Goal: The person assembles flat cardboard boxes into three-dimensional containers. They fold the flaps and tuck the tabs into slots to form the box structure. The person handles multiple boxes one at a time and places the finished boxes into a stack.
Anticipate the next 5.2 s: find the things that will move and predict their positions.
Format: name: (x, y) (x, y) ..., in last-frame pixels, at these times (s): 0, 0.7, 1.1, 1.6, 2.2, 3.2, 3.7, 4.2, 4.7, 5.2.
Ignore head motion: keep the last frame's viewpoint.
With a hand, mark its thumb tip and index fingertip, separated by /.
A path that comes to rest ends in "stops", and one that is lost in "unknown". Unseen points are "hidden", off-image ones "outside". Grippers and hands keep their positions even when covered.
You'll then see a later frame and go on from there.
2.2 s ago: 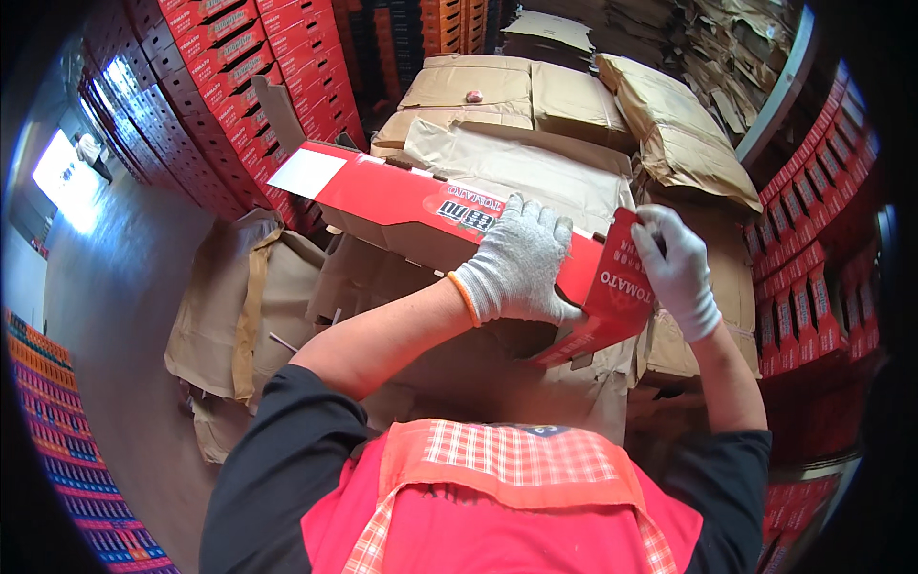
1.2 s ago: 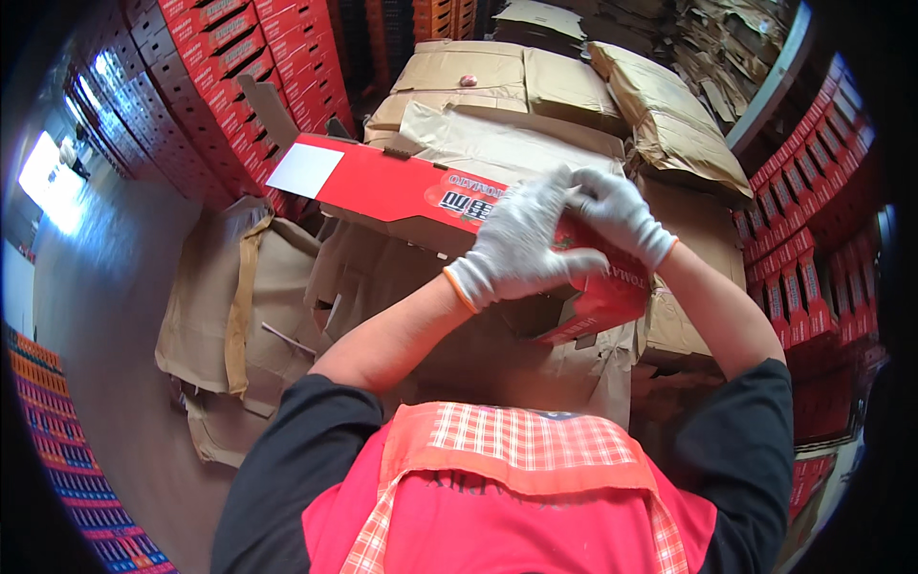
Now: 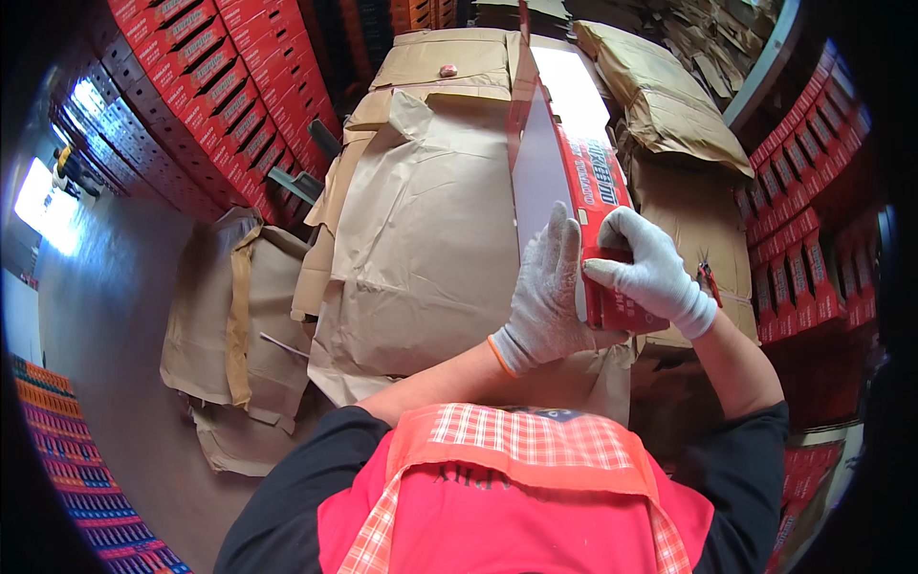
red cardboard tomato box: (574, 194) (550, 200) (451, 227) (519, 266) (512, 298) (480, 254) (479, 257) (466, 255) (527, 199) (567, 214)
left hand: (627, 329)/(586, 213) (591, 335)/(534, 231) (473, 369)/(486, 319) (438, 315)/(452, 297) (408, 417)/(448, 397) (539, 351)/(548, 351) (596, 301)/(553, 218) (606, 308)/(568, 205) (451, 376)/(441, 311) (585, 346)/(624, 279)
right hand: (588, 263)/(602, 236) (520, 124)/(520, 132) (573, 213)/(573, 214) (578, 360)/(559, 325) (602, 426)/(567, 389) (581, 280)/(547, 216) (623, 202)/(634, 189) (565, 184)/(573, 189) (640, 202)/(623, 169) (647, 240)/(639, 238)

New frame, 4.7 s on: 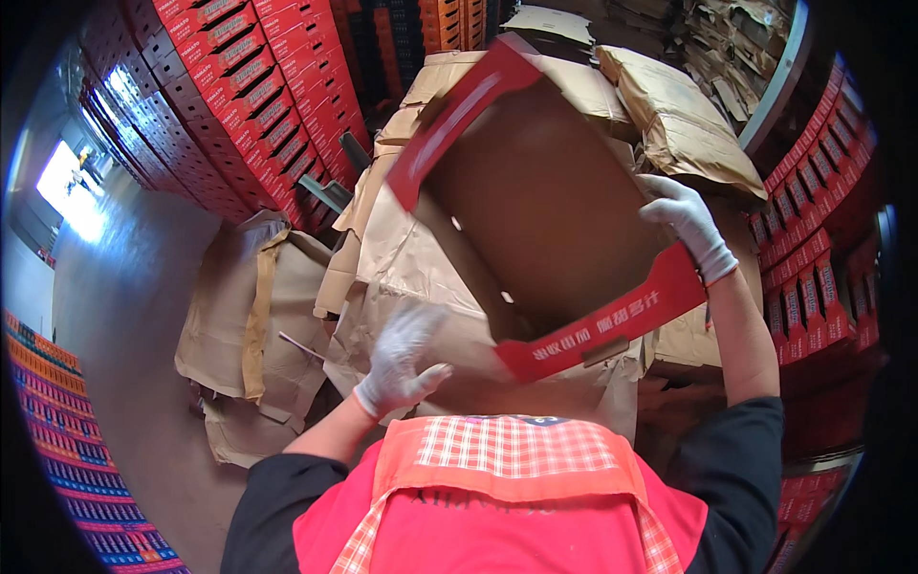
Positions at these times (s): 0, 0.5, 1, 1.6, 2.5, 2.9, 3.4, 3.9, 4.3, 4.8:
red cardboard tomato box: (542, 212) (579, 227) (608, 219) (564, 191) (510, 251) (521, 245) (524, 234) (518, 231) (504, 231) (503, 237)
left hand: (461, 367)/(457, 305) (590, 348)/(627, 284) (661, 349)/(623, 242) (520, 339)/(529, 282) (499, 327)/(518, 285) (498, 327)/(518, 287) (507, 309)/(527, 263) (507, 300)/(528, 253) (499, 297)/(522, 248) (487, 304)/(509, 248)
right hand: (646, 216)/(631, 186) (656, 256)/(649, 255) (630, 275)/(649, 264) (517, 256)/(516, 235) (501, 500)/(501, 487) (503, 525)/(504, 513) (503, 546)/(503, 534) (497, 551)/(499, 539) (490, 553)/(491, 540) (483, 544)/(483, 532)

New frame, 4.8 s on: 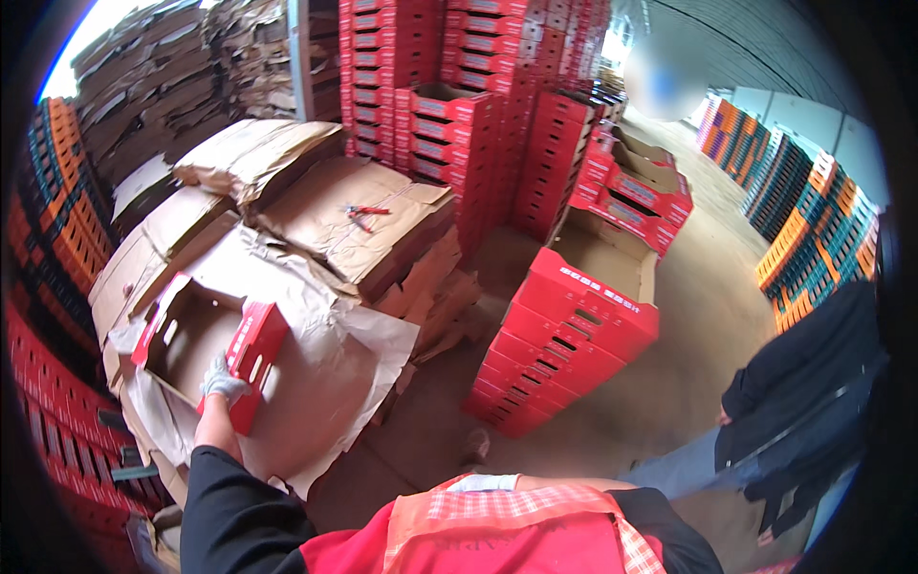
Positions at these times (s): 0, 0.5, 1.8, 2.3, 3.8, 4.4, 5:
red cardboard tomato box: (208, 349) (206, 347) (204, 344) (204, 347) (199, 350) (188, 348) (253, 375)
left hand: (248, 394)/(221, 351) (246, 392)/(216, 349) (264, 378)/(236, 357) (261, 385)/(222, 363) outside outside outside
right hand: (458, 488)/(449, 485) (447, 485)/(438, 483) (275, 360)/(245, 344) (269, 361)/(237, 341) (235, 390)/(213, 361) (235, 409)/(214, 374) (299, 412)/(273, 382)

